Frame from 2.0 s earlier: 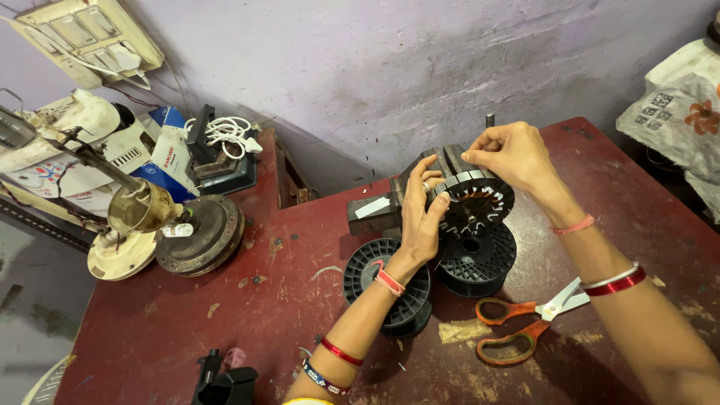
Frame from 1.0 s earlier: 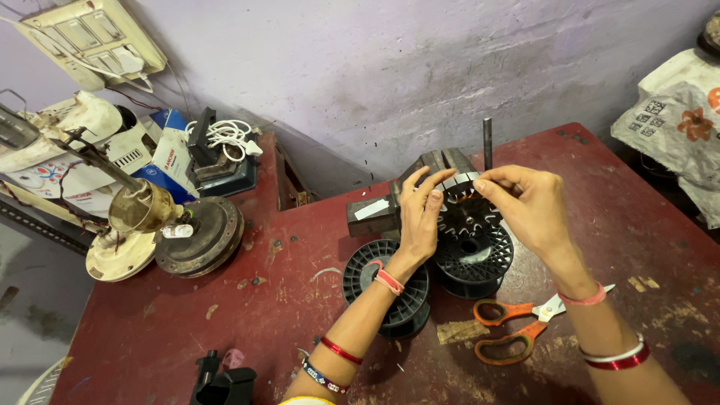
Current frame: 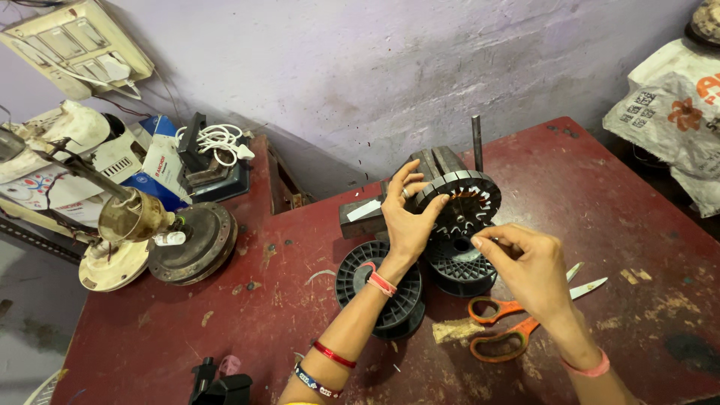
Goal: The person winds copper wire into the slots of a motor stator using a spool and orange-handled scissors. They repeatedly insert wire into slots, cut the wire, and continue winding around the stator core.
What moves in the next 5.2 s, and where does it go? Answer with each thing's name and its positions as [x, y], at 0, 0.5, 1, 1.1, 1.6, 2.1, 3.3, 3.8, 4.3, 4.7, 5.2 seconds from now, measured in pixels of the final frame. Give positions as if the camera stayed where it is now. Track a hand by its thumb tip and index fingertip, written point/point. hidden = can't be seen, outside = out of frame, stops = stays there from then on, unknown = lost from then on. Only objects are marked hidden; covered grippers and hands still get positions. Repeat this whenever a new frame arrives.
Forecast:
thin copper wire strand: [469, 234] [465, 245] [458, 254] [460, 251] [462, 189] [430, 176] [464, 171] [464, 200] [468, 219] [469, 221] [470, 228]
left hand: [446, 198]/[419, 160] [451, 199]/[424, 162] [446, 205]/[448, 179] [441, 215]/[460, 195] [452, 218]/[447, 212] [445, 213]/[441, 204] [427, 183]/[428, 155] [425, 182]/[427, 157] [430, 183]/[423, 158] [451, 199]/[424, 154] [453, 202]/[431, 157]
right hand: [479, 241]/[481, 234] [473, 252]/[475, 245] [465, 259]/[467, 255] [466, 256]/[467, 251] [467, 182]/[465, 172] [431, 170]/[433, 160] [472, 168]/[471, 165] [472, 201]/[472, 192] [475, 220]/[476, 215] [477, 225]/[477, 219] [482, 234]/[481, 228]

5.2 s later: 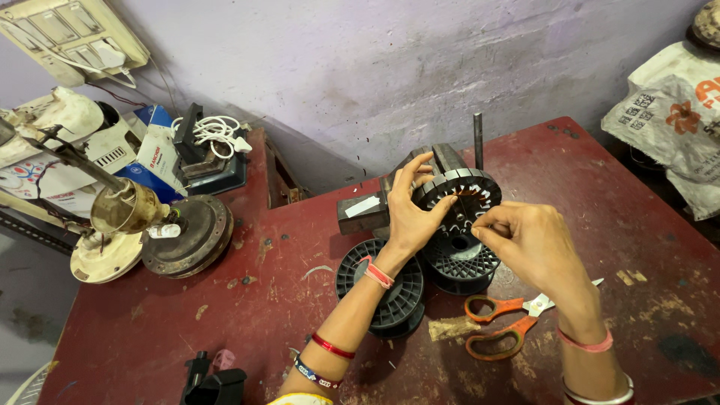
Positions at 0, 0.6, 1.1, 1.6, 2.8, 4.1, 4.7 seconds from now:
thin copper wire strand: [469, 225] [466, 228] [465, 229] [464, 230] [454, 233] [477, 217] [474, 206]
left hand: [452, 199]/[432, 153] [453, 196]/[429, 156] [453, 198]/[430, 156] [453, 197]/[430, 161] [449, 199]/[439, 176] [464, 206]/[460, 188] [377, 234]/[366, 233]
right hand: [481, 231]/[481, 225] [476, 236]/[477, 229] [475, 235]/[476, 229] [473, 236]/[474, 229] [458, 238]/[460, 230] [485, 221]/[488, 215] [482, 208]/[490, 202]

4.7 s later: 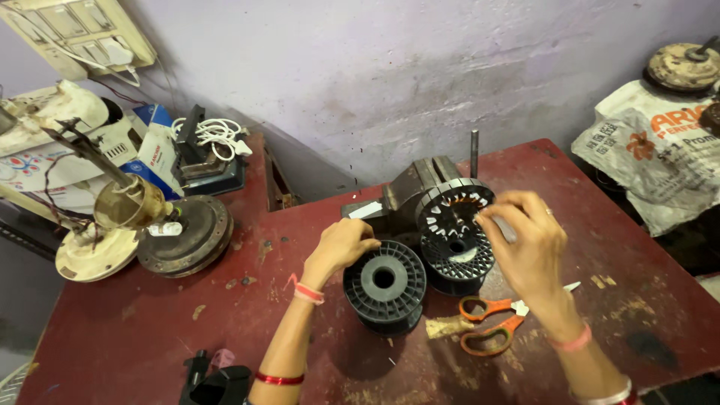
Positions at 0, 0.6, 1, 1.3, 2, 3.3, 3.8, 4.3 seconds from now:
black spool of copper wire: [385, 286] [404, 313] [407, 312] [397, 301] [393, 290] [374, 245] [342, 261] [335, 256]
thin copper wire strand: [475, 216] [476, 229] [480, 234] [477, 233] hidden hidden hidden [364, 306]
left hand: [379, 241]/[367, 241] [364, 308]/[356, 297] [393, 265]/[392, 257] [363, 268]/[357, 268] [419, 338]/[387, 248] [343, 263]/[331, 235] [345, 289]/[286, 244] [354, 289]/[287, 249]
right hand: [482, 217]/[489, 213] [485, 232]/[491, 227] [488, 237]/[490, 229] [485, 236]/[487, 230] [479, 265]/[488, 219] [409, 301]/[430, 234] [407, 310]/[391, 298] [374, 317]/[355, 308]

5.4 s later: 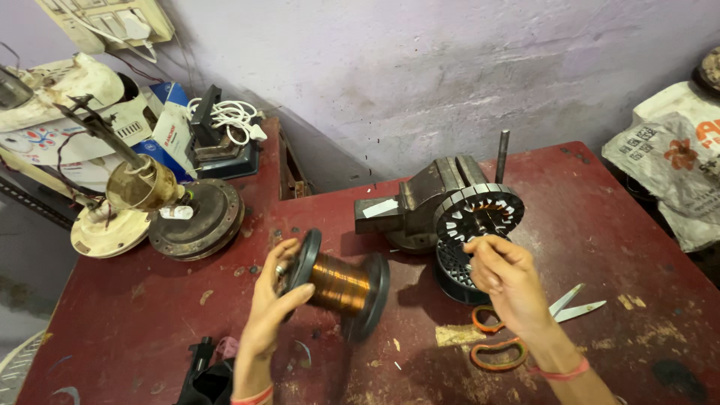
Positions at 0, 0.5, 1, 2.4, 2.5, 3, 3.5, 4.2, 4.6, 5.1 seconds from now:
black spool of copper wire: [335, 285] [307, 264] [342, 275] [345, 308] [357, 314] [338, 303] [334, 259] [367, 283] stops
thin copper wire strand: [465, 244] hidden hidden hidden hidden [433, 303] [472, 351] [499, 233] [489, 235] [508, 243]
left hand: [305, 292]/[294, 249] [257, 270]/[268, 240] [294, 298]/[296, 229] [294, 332]/[314, 245] [300, 335]/[326, 243] [281, 329]/[307, 240] [351, 276]/[304, 232] [400, 311]/[360, 249] [469, 255]/[475, 211] [482, 246]/[479, 234]
right hand: [482, 250]/[468, 258] [466, 334]/[452, 272] [404, 351]/[388, 269] [482, 339]/[432, 240] [461, 307]/[405, 243] [440, 299]/[437, 314] [476, 379]/[485, 377] [506, 248]/[521, 223] [494, 241]/[497, 236] [513, 245]/[513, 237]

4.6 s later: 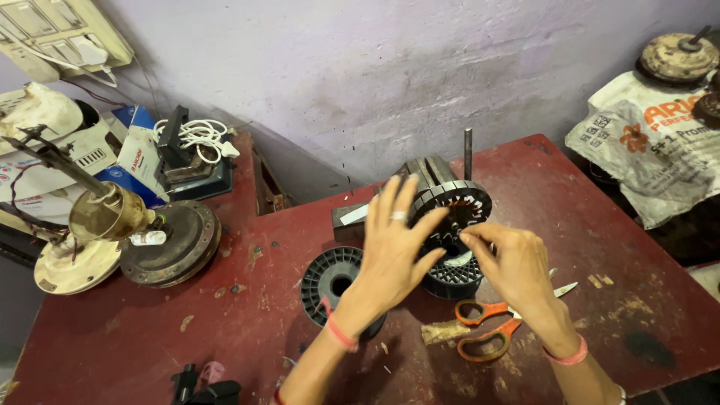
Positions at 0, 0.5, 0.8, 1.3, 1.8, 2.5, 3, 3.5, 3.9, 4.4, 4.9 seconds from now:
thin copper wire strand: [460, 232] [478, 238] [443, 189] [431, 189] [426, 187] [434, 180] [446, 173] [451, 173] [452, 187] [459, 216] [463, 239]
left hand: [441, 253]/[442, 209] [454, 242]/[450, 231] [461, 253]/[456, 227] [460, 255]/[455, 224] [458, 251]/[450, 220] [440, 238]/[410, 172] [429, 217]/[426, 170] [430, 222]/[422, 171] [430, 225]/[420, 166] [438, 205]/[418, 167] [445, 206]/[421, 167]
right hand: [465, 237]/[468, 232] [482, 239]/[482, 231] [448, 185]/[452, 177] [436, 186]/[441, 180] [432, 183]/[436, 177] [441, 177]/[443, 175] [451, 170]/[455, 166] [457, 172]/[465, 165] [459, 184]/[464, 179] [467, 220]/[470, 211] [470, 244]/[473, 236]

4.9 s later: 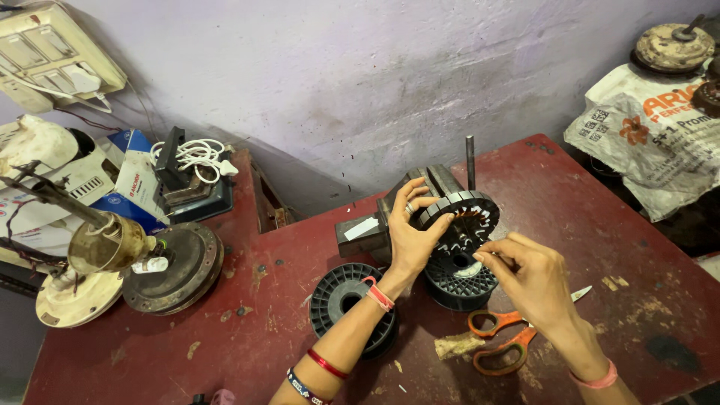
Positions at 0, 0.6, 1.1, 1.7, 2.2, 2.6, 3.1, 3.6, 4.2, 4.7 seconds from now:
thin copper wire strand: [472, 251] [466, 253] [482, 222] [431, 187] [429, 189] [437, 185] [448, 181] [459, 190] [468, 217] [466, 241]
left hand: [451, 217]/[424, 178] [455, 218]/[435, 186] [463, 234]/[456, 229] [458, 233]/[449, 228] [455, 230]/[447, 229] [442, 233]/[420, 198] [442, 234]/[418, 183] [441, 238]/[419, 180] [439, 237]/[419, 180] [435, 228]/[416, 183]
right hand: [480, 256]/[483, 247] [472, 257]/[474, 248] [489, 224]/[486, 213] [435, 184]/[436, 175] [432, 186]/[432, 178] [441, 184]/[444, 176] [452, 178]/[456, 172] [463, 187]/[465, 180] [474, 214]/[476, 206] [472, 246]/[473, 236]

